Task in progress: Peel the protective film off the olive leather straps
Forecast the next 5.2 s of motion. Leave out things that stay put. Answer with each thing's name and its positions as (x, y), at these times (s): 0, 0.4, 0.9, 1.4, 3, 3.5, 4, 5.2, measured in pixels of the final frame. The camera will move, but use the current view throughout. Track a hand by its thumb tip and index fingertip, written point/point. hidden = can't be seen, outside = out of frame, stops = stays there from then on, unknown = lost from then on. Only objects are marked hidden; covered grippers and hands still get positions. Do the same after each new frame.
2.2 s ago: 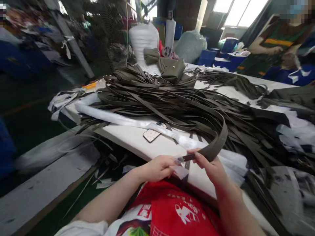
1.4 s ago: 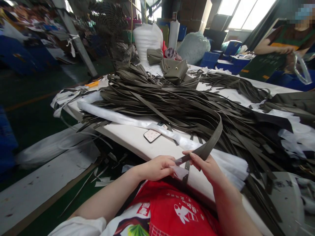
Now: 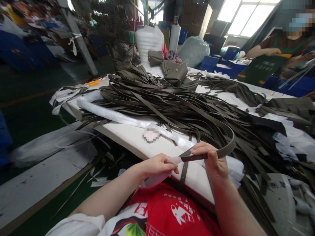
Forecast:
pair of olive leather straps: (230, 144) (230, 142) (217, 139) (210, 135) (174, 123) (175, 134) (180, 135) (179, 135)
clear plastic film sleeve: (160, 176) (160, 176) (164, 171) (172, 160) (123, 181) (142, 186) (151, 177) (156, 166)
left hand: (179, 168)/(178, 175) (180, 170)/(178, 177) (180, 166)/(180, 173) (177, 162)/(180, 166) (138, 154)/(144, 167) (148, 177)/(153, 186) (150, 171)/(156, 186) (157, 155)/(161, 169)
right hand: (213, 151)/(194, 154) (212, 150)/(193, 154) (192, 152)/(176, 154) (188, 146)/(187, 149) unknown

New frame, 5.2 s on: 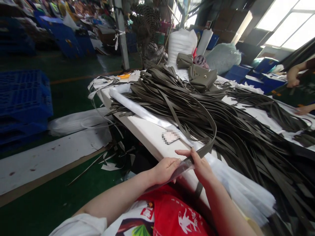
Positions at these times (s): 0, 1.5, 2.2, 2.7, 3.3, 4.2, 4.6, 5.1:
pair of olive leather straps: (209, 146) (201, 142) (184, 136) (205, 155) (227, 151) (216, 151) (223, 152) (224, 163)
clear plastic film sleeve: (178, 170) (175, 167) (167, 154) (164, 166) (186, 163) (187, 164) (195, 164) (197, 169)
left hand: (182, 159)/(182, 175) (177, 164)/(176, 174) (166, 148)/(166, 161) (166, 164)/(165, 174) (188, 155)/(183, 171) (191, 157)/(185, 170) (196, 158)/(189, 172) (198, 163)/(191, 176)
right hand: (191, 148)/(179, 153) (192, 141)/(180, 147) (177, 134)/(164, 140) (246, 132)/(245, 130) (202, 147)/(187, 150) (200, 150)/(183, 151) (216, 148)/(193, 149) (237, 147)/(223, 158)

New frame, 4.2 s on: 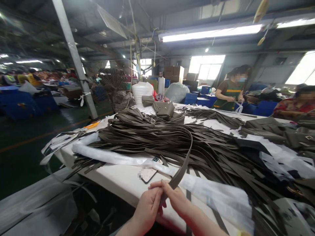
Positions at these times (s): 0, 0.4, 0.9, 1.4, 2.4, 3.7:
pair of olive leather straps: (181, 172) (185, 170) (188, 181) (195, 179) (221, 143) (203, 153)
clear plastic film sleeve: (162, 199) (169, 195) (172, 200) (178, 196) (204, 162) (197, 160)
left hand: (162, 189)/(163, 208) (166, 188)/(168, 208) (170, 192)/(170, 212) (178, 187)/(179, 205) (208, 150)/(205, 167) (204, 147)/(200, 162)
right hand: (165, 177)/(155, 185) (176, 169)/(163, 179) (189, 162)/(186, 176) (200, 157)/(197, 167) (214, 139)/(196, 146) (225, 127)/(218, 134)

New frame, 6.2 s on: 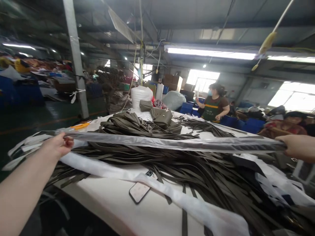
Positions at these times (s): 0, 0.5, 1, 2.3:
pair of olive leather straps: (172, 144) (172, 159) (171, 178) (173, 173)
clear plastic film sleeve: (172, 144) (172, 159) (171, 178) (173, 173)
pile of olive leather straps: (165, 157) (165, 157) (165, 157) (166, 141)

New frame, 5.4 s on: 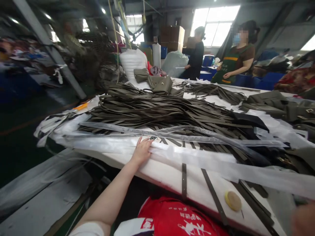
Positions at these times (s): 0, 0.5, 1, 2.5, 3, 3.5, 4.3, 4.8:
clear plastic film sleeve: hidden hidden hidden hidden hidden (184, 163) (180, 169) (167, 160)

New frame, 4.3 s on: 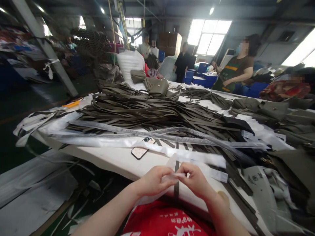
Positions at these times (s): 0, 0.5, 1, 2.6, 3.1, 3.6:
clear plastic film sleeve: (173, 169) (160, 161) (150, 160) (163, 158) (156, 164) hidden
olive leather strap: hidden hidden (166, 112) (199, 126) (204, 125) (208, 123)
left hand: (176, 180)/(177, 182) (162, 171)/(159, 178) (154, 166)/(153, 173) (163, 169)/(162, 176) (158, 173)/(160, 180) unknown
right hand: (174, 174)/(179, 180) (167, 133)/(168, 136) (170, 113)/(170, 111) (202, 126)/(194, 129) unknown

